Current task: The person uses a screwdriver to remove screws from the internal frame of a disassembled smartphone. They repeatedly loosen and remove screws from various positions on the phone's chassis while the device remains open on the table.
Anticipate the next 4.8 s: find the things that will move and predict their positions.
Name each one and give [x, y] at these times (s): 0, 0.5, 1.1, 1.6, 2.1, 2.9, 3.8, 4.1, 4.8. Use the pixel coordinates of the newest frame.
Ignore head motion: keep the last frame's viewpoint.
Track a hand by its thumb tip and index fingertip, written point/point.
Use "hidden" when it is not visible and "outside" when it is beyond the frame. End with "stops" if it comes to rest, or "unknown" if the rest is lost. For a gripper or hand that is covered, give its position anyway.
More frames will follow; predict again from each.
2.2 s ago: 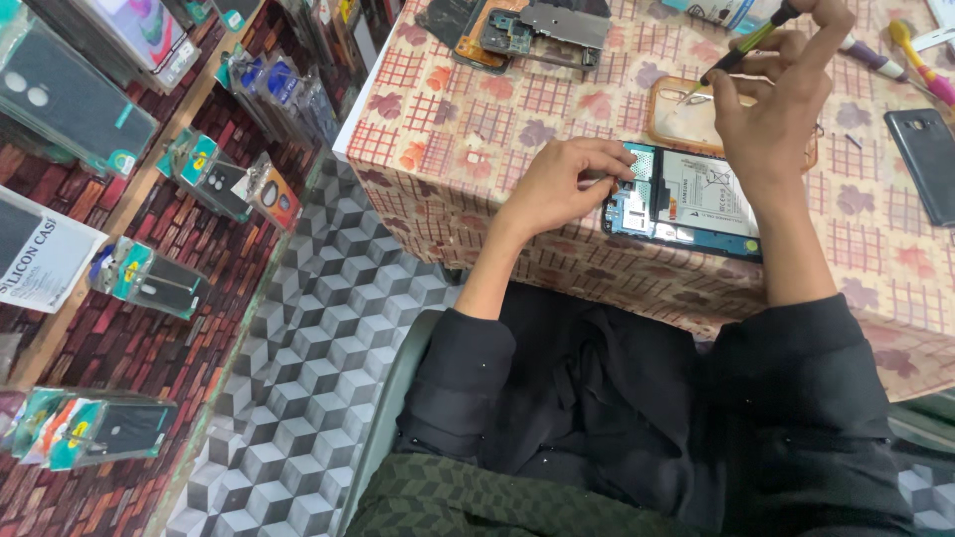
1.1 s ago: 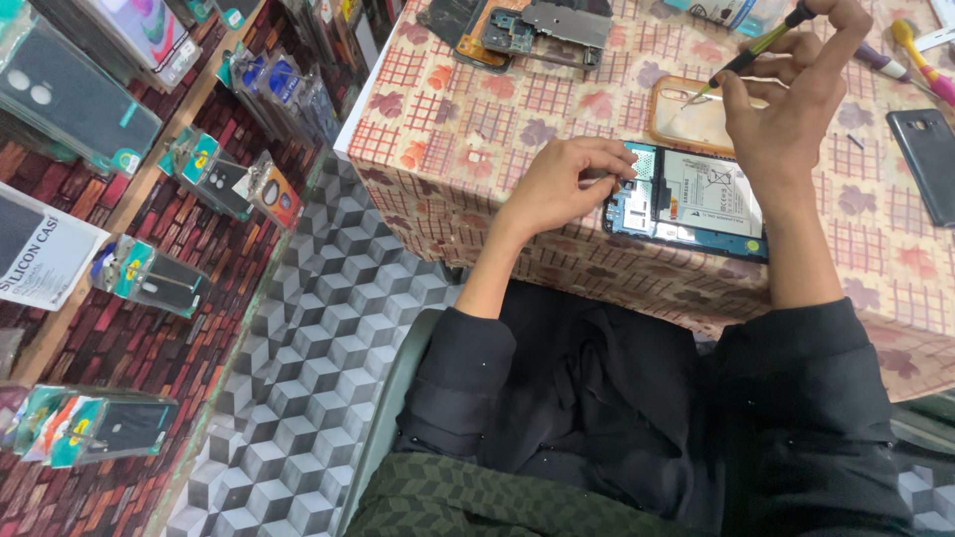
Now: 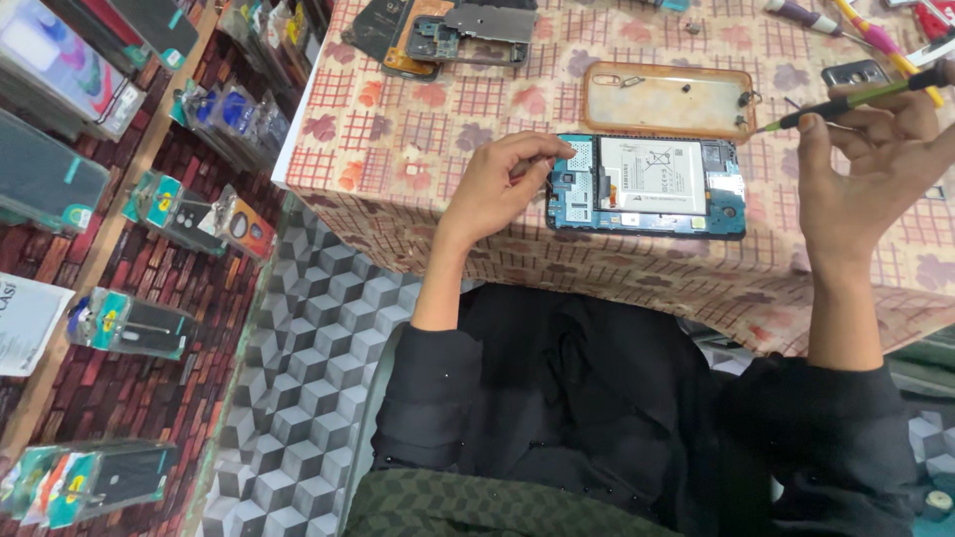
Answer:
black and green precision screwdriver: [851, 101] [850, 164] [847, 154] [847, 154] [843, 152] [835, 155] [829, 154] [832, 154] [825, 149]
left hand: [545, 165]/[563, 155] [544, 163]/[563, 152] [544, 164]/[562, 154] [547, 163]/[565, 153] [549, 161]/[567, 151] [687, 202]/[721, 175] stops
right hand: [813, 150]/[907, 111] [827, 185]/[919, 167] [825, 186]/[896, 161] [826, 184]/[885, 162] [822, 186]/[909, 153] [814, 192]/[919, 155] [807, 192]/[921, 164] [810, 190]/[925, 159] [799, 158]/[897, 133]

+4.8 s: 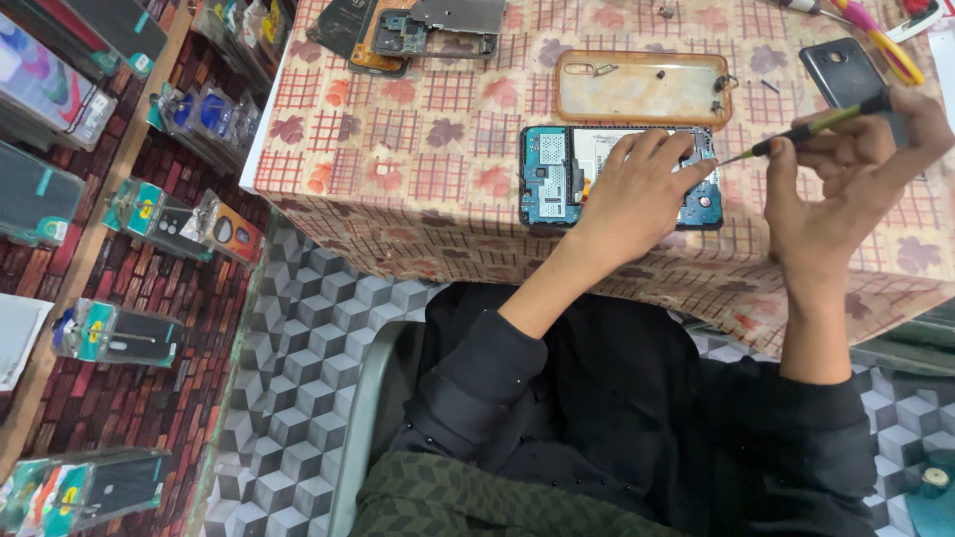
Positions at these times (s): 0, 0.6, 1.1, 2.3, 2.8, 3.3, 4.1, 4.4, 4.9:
black and green precision screwdriver: [809, 131] [802, 94] [800, 108] [798, 107] [798, 111] [800, 110] [820, 48] [666, 21] [657, 41]
left hand: [673, 190]/[706, 161] outside outside/[779, 533] unknown
right hand: [784, 141]/[880, 113] [784, 108]/[851, 65] [798, 109]/[803, 101] [793, 119]/[797, 110] [795, 123]/[800, 113] [783, 124]/[789, 110] [790, 96]/[828, 61] [676, 42]/outside [650, 55]/outside

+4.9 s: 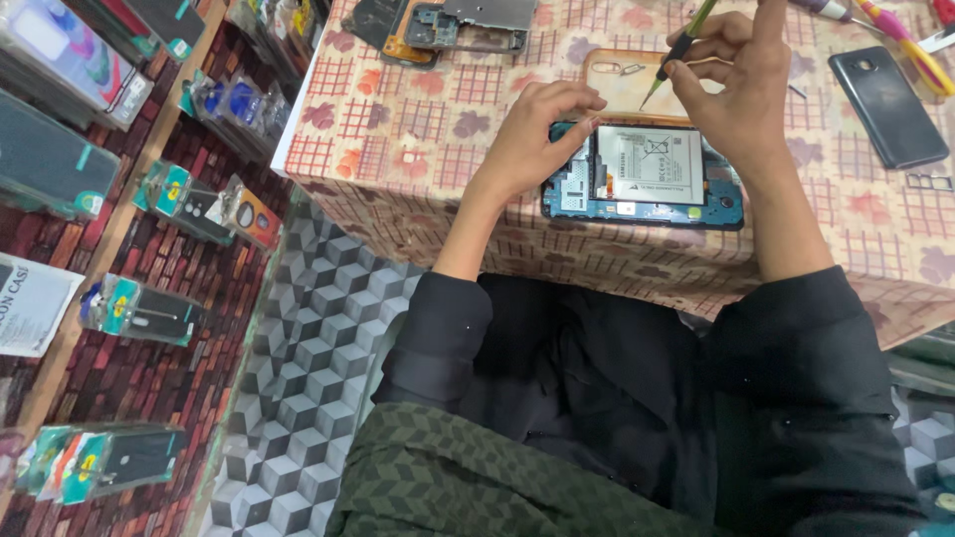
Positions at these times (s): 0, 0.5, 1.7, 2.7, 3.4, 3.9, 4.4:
black and green precision screwdriver: [682, 45] [695, 39] [807, 159] stops
left hand: [593, 126]/[597, 107] [590, 118]/[596, 104] [689, 224]/[692, 211] [694, 227]/[695, 215] [692, 227]/[695, 215] [693, 226]/[697, 211] [690, 225]/[720, 204]
right hand: [674, 59]/outside [689, 56]/outside [778, 184]/[887, 124] [787, 189]/[893, 136] stops

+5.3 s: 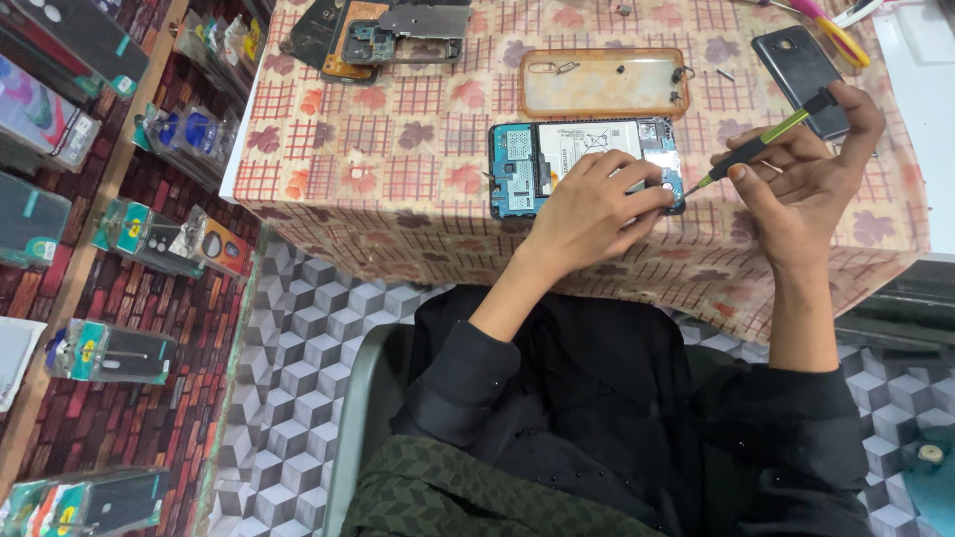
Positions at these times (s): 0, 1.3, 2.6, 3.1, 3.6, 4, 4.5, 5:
black and green precision screwdriver: [760, 145] [772, 146] [775, 146] [778, 146] [780, 153] [758, 161] [761, 157] [777, 127]
left hand: [654, 216]/[663, 200] [661, 217]/[666, 202] [662, 216]/[667, 200] [682, 209]/[677, 201] [673, 209]/[667, 203] [672, 204]/[673, 195] [660, 218]/[671, 210] [673, 174]/[658, 170]
right hand: [738, 169]/[828, 106] [753, 171]/[844, 110] [754, 176]/[849, 115] [757, 172]/[857, 110] [753, 178]/[845, 117] [737, 180]/[821, 117] [739, 176]/[832, 112] [744, 153]/[869, 97]

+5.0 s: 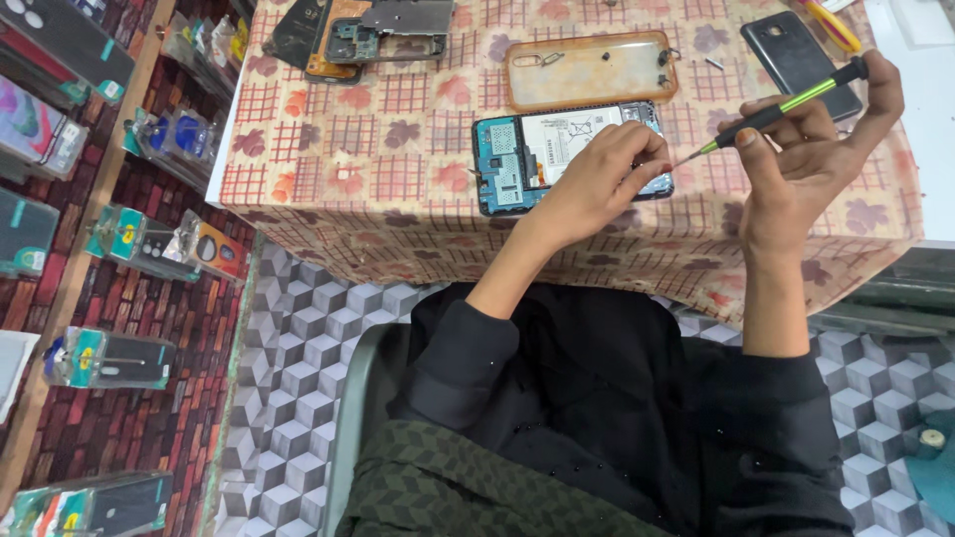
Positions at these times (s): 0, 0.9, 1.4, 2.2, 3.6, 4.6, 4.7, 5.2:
black and green precision screwdriver: [770, 115] [775, 126] [757, 131] [748, 128] [705, 140] [755, 131] [755, 130] [729, 124]
left hand: [666, 165]/[651, 162] [674, 171]/[657, 160] [667, 179]/[660, 163] [647, 180]/[653, 176] [652, 187]/[668, 170] [653, 183]/[674, 170] [653, 181]/[674, 171] [654, 184]/[671, 180]
right hand: [738, 142]/[863, 81] [739, 153]/[864, 108] [724, 156]/[829, 117] [719, 153]/[821, 108] [693, 154]/[741, 107] [716, 146]/[814, 107] [716, 145]/[811, 108] [708, 139]/[780, 89]

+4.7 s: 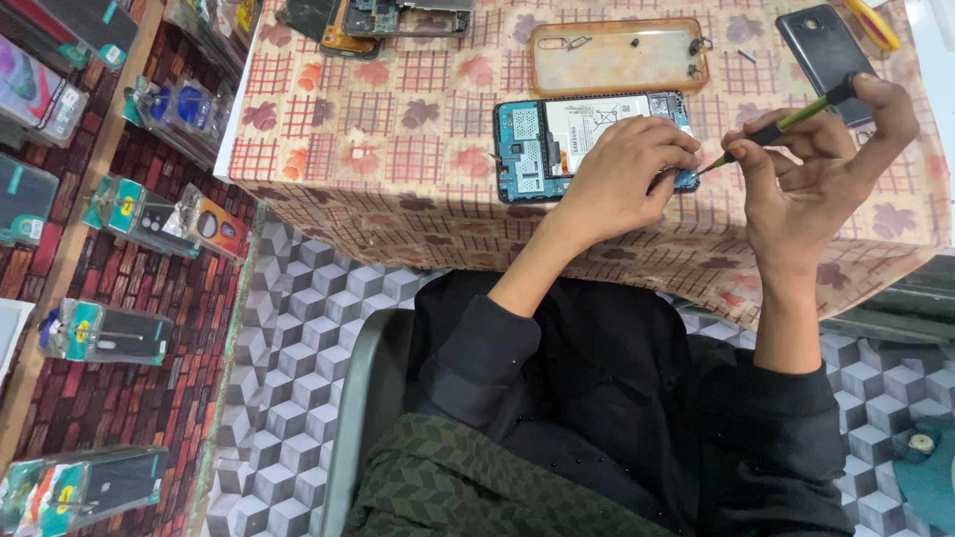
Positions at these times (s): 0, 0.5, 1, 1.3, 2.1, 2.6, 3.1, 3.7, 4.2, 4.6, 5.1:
black and green precision screwdriver: [779, 128] [752, 120] [753, 130] [761, 140] [770, 129] [763, 100] [765, 94] [742, 84] [765, 85] [760, 84] [774, 86]
left hand: [667, 177]/[689, 167] [668, 179]/[686, 176] [668, 180]/[685, 177] [669, 178]/[686, 177] [663, 179]/[687, 171] [672, 171]/[698, 133] [666, 176]/[692, 135] [673, 170]/[675, 106] [675, 175]/[675, 116] [675, 176]/[678, 120] [689, 183]/[677, 124]
right hand: [736, 142]/[839, 108] [729, 136]/[810, 87] [714, 150]/[805, 105] [718, 154]/[811, 114] [726, 142]/[831, 103] [726, 115]/[822, 85] [724, 108]/[827, 70] [720, 93]/[793, 36] [717, 97]/[828, 30] [717, 107]/[820, 43] [720, 115]/[836, 51]

